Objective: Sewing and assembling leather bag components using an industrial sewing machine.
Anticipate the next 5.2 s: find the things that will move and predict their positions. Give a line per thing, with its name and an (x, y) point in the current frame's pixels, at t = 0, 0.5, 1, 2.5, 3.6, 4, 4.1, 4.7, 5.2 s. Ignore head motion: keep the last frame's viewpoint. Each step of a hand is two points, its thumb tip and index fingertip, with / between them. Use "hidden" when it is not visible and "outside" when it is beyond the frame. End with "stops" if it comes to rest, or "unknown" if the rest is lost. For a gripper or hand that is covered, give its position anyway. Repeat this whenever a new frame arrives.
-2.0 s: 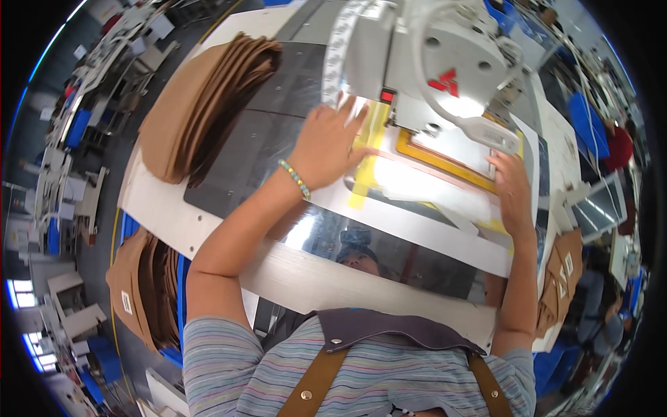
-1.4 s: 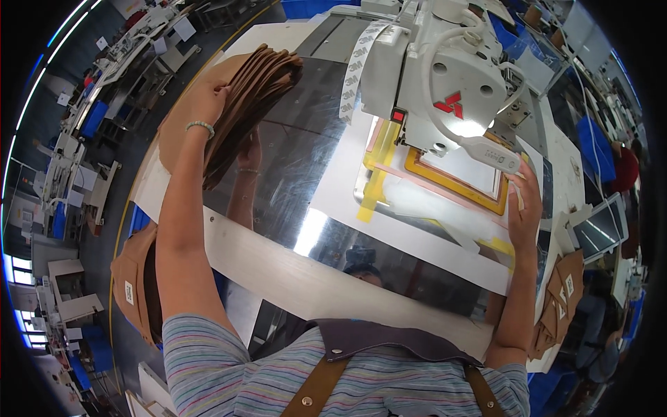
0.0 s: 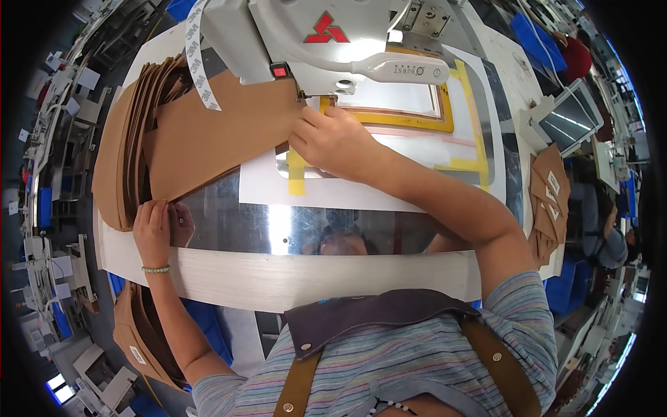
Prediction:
large brown leather panel: (222, 133) (235, 124) (366, 98) (397, 98) (384, 100) (384, 100) (384, 97) (387, 98) (396, 99)
left hand: (164, 207)/(162, 200) (157, 190)/(161, 179) (251, 126)/(260, 114) (281, 146)/(291, 119) (295, 150)/(294, 122) (291, 149)/(292, 121) (291, 149)/(290, 121) (284, 149)/(291, 122) (276, 147)/(285, 121)
right hand: (310, 144)/(309, 141) (327, 148)/(328, 147) (457, 143)/(455, 140) (472, 144)/(469, 133) (484, 161)/(473, 140) stops

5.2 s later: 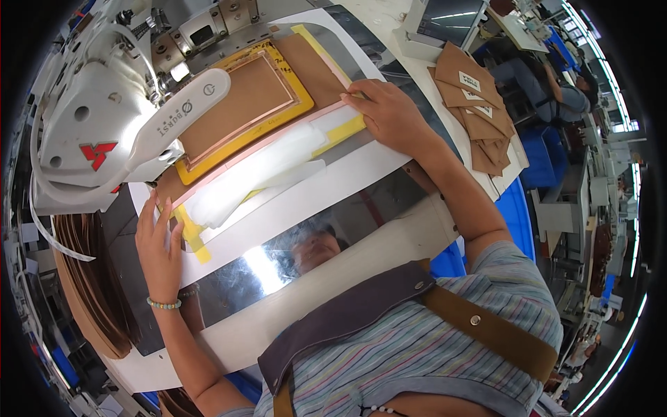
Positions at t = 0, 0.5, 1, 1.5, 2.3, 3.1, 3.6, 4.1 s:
large brown leather panel: (248, 109) (251, 112) (317, 81) stops
small brown pocket piece with white label: (466, 75) (466, 75) (453, 69) (269, 65) (221, 110) (227, 102) (236, 98) (235, 100)
left hand: (176, 225)/(168, 198) (170, 228)/(164, 202) (167, 227)/(162, 198) (168, 193)/(164, 172) (183, 159)/(187, 134) (148, 165)/(145, 151) (176, 144)/(179, 122) (174, 127)/(167, 111)
right hand: (368, 111)/(345, 97) (367, 104)/(351, 91) (463, 78)/(463, 77) (289, 54)/(285, 54) (230, 108)/(221, 112) (211, 154)/(190, 165) (215, 153)/(197, 165) (211, 147)/(195, 146)

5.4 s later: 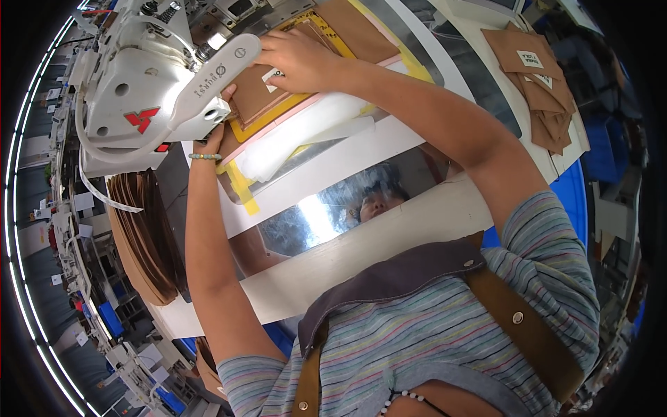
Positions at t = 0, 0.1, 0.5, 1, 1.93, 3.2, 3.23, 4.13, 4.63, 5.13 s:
small brown pocket piece with white label: (273, 78) (269, 78) (265, 78) (261, 80) (263, 84) (285, 65) (286, 63) (281, 69) (279, 63) (269, 62)
left hand: (232, 92)/(220, 88) (228, 88)/(216, 83) (220, 91)/(210, 82) (223, 85)/(214, 73) (222, 102)/(223, 84) (224, 119)/(214, 106) (226, 116)/(218, 103) (219, 110)/(216, 98) (221, 110)/(209, 92) (210, 111)/(209, 103)
right hand: (263, 77)/(251, 69) (253, 71)/(238, 62) (224, 77)/(214, 78) (221, 77)/(218, 79) (234, 72)/(229, 65) (265, 104)/(248, 117) (268, 101)/(252, 113) (263, 109)/(249, 120) (262, 104)/(248, 115) (254, 107)/(240, 116)

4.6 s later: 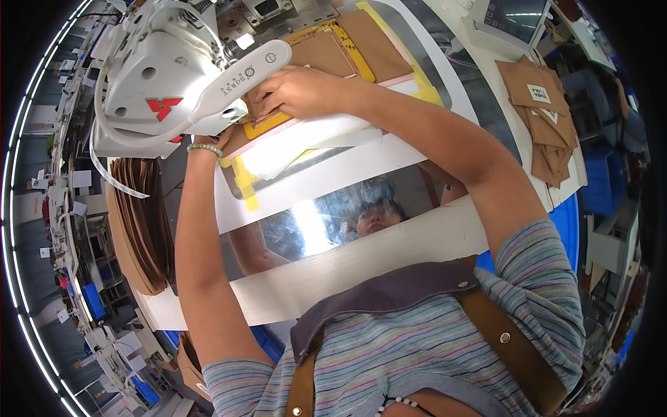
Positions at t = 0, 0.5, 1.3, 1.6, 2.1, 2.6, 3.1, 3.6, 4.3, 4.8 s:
large brown leather panel: (371, 47) (371, 47) (371, 47) (371, 47) (320, 126) (324, 123) (318, 122) (310, 129) (282, 144) (254, 153)
small brown pocket piece with white label: (300, 69) (291, 67) (310, 112) (314, 125) (316, 127) (319, 122) (315, 120) (306, 126) (273, 142) (246, 154)
left hand: (236, 107)/(228, 88) (225, 106)/(226, 98) (224, 144)/(223, 130) (228, 166)/(231, 149) (268, 166)/(273, 145) (314, 140)/(312, 109) (320, 143)/(318, 110) (316, 144)/(310, 112) (308, 147)/(298, 116) (292, 151)/(281, 120)
right hand: (279, 107)/(264, 116) (272, 109)/(257, 116) (285, 111)/(267, 116) (292, 124)/(274, 128) (369, 105)/(350, 90) (359, 105)/(352, 87) (364, 106)/(353, 87) (358, 108)/(348, 90) (330, 121)/(319, 105) (302, 132)/(295, 117)

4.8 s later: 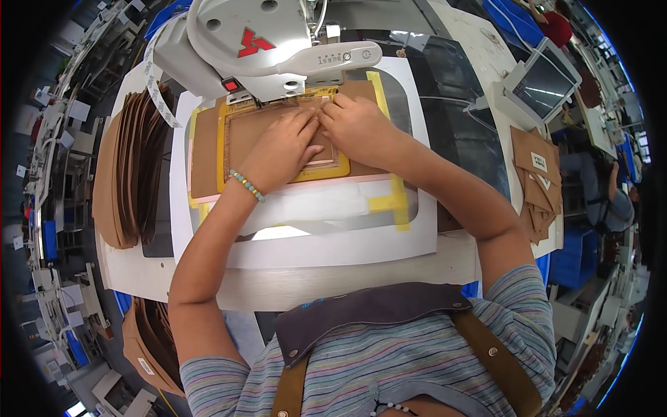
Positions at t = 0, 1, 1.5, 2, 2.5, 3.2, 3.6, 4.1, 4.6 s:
large brown leather panel: (283, 138) (257, 146) (257, 143) (254, 131) (253, 112) (260, 102) (258, 106) (284, 106) (339, 93)
small brown pocket piece with white label: (281, 133) (251, 143) (251, 141) (247, 133) (249, 113) (255, 100) (253, 106) (253, 106) (341, 91)
left hand: (316, 148)/(317, 117) (262, 162)/(271, 143) (277, 177)/(292, 155) (280, 167)/(293, 144) (285, 140)/(294, 119) (225, 119)/(231, 102) (185, 134)/(175, 120) (208, 128)/(199, 108) (265, 103)/(250, 95)
right hand: (330, 135)/(328, 119) (313, 174)/(305, 161) (316, 182)/(302, 169) (313, 173)/(301, 159) (325, 145)/(317, 127) (333, 139)/(328, 133) (360, 160)/(345, 147) (351, 178)/(353, 132) (390, 164)/(390, 128)

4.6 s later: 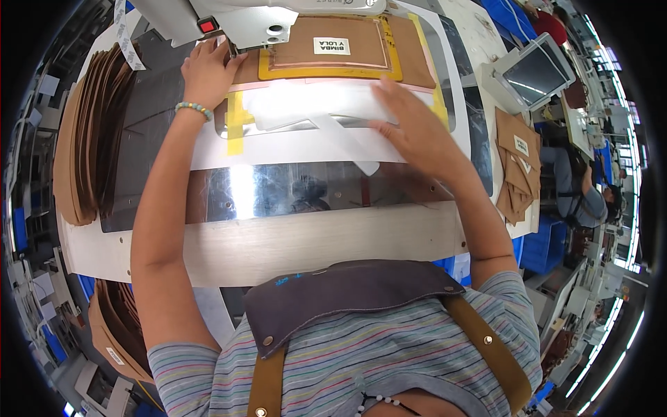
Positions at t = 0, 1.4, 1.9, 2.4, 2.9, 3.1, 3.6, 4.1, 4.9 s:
large brown leather panel: (325, 49) (116, 344) (120, 368) (115, 365) (125, 360) stops
small brown pocket piece with white label: (329, 44) (106, 344) (112, 368) (116, 365) (121, 361) stops
left hand: (241, 57)/(226, 49) (142, 381)/(134, 373) (103, 328)/(94, 328) (107, 336)/(97, 336) (206, 318)/(204, 288) (335, 324)/(341, 313) (370, 394)/(368, 373) (348, 412)/(358, 399) outside
right hand: (374, 126)/(377, 89) (348, 117)/(345, 108) (352, 106)/(344, 98) (353, 115)/(347, 108) (384, 271)/(376, 265) (399, 299)/(394, 288) (383, 266)/(382, 252) (389, 263)/(388, 245) (388, 263)/(387, 254)

